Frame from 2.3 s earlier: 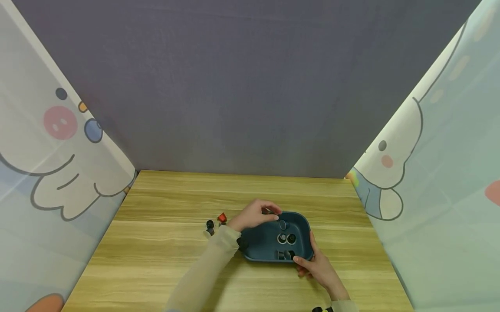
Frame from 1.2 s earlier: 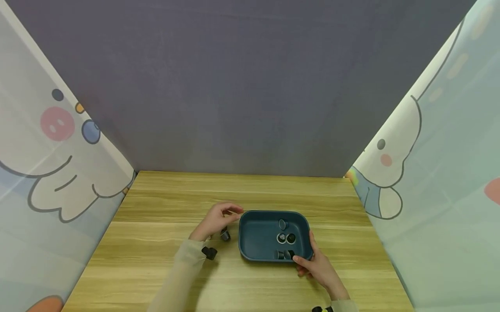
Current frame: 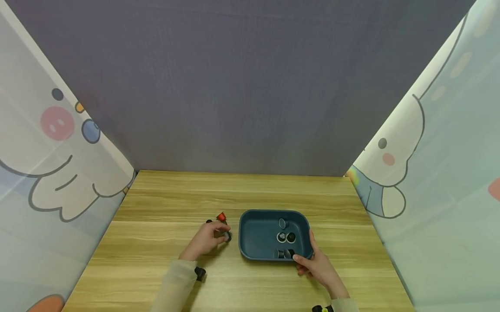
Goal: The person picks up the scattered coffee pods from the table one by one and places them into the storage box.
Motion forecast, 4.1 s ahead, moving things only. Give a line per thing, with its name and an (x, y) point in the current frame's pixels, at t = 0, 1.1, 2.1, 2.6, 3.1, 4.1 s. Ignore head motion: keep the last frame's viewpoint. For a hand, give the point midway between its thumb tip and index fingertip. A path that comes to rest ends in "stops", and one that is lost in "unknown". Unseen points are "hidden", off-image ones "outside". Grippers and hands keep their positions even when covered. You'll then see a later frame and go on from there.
silver-gray coffee pod: (227, 237) (228, 238) (225, 226) (231, 221) (244, 219) (267, 220)
left hand: (226, 239) (229, 244) (226, 230) (232, 225) (245, 223) (270, 225)

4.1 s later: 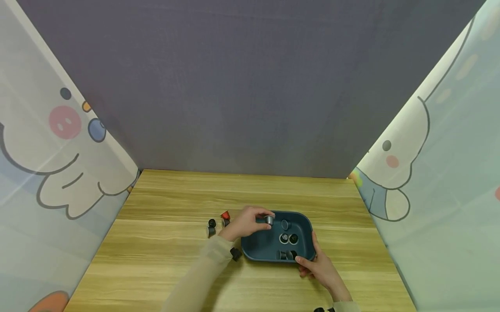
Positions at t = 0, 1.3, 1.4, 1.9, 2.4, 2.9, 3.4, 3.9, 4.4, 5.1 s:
silver-gray coffee pod: (270, 220) (282, 219) (283, 220) (282, 224) (282, 226) (280, 230) stops
left hand: (273, 226) (286, 226) (286, 226) (286, 230) (285, 234) (286, 234) (287, 232) (289, 228) (287, 225) (276, 219)

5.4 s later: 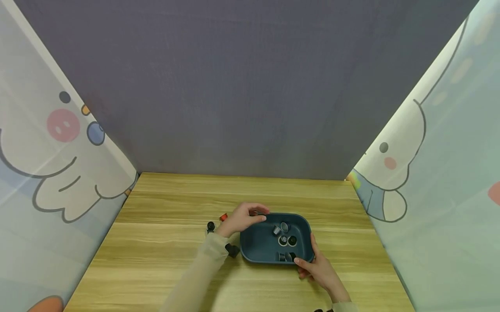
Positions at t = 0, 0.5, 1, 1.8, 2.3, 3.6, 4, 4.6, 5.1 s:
left hand: (268, 218) (253, 216) (234, 215) (210, 226) (208, 237) (208, 242) (207, 240) (210, 235) (214, 230)

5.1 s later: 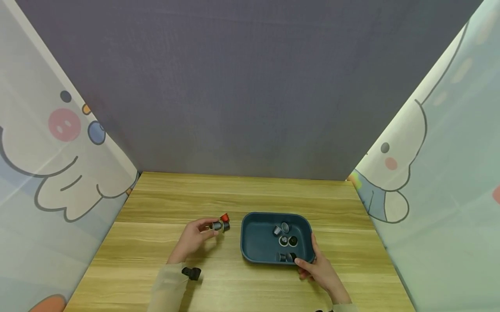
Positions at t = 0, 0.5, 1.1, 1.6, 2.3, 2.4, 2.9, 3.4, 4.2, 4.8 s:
silver-gray coffee pod: (217, 226) (229, 225) (247, 222) (264, 223) (278, 224) (279, 224) (286, 225) (293, 237) (293, 247) (290, 246)
left hand: (215, 231) (228, 229) (247, 226) (266, 230) (281, 230) (282, 230) (288, 231) (295, 244) (297, 256) (295, 257)

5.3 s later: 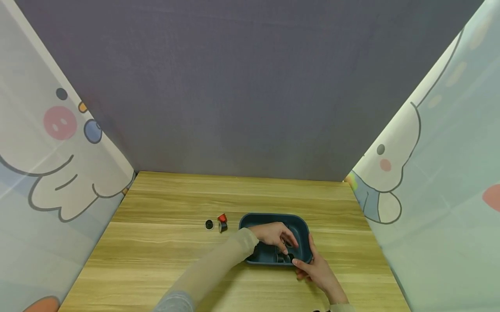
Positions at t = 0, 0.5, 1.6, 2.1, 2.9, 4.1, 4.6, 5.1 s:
left hand: (294, 256) (294, 252) (283, 234) (266, 230) (232, 226) (211, 226) (210, 229) (210, 232)

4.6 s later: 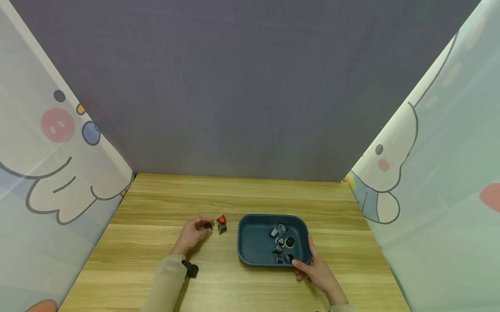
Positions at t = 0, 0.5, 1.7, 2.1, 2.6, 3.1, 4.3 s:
black coffee pod: (208, 226) (208, 227) (214, 221) (219, 220) (233, 222) (249, 218) (275, 217)
left hand: (209, 230) (209, 233) (214, 227) (221, 224) (236, 227) (252, 222) (279, 222)

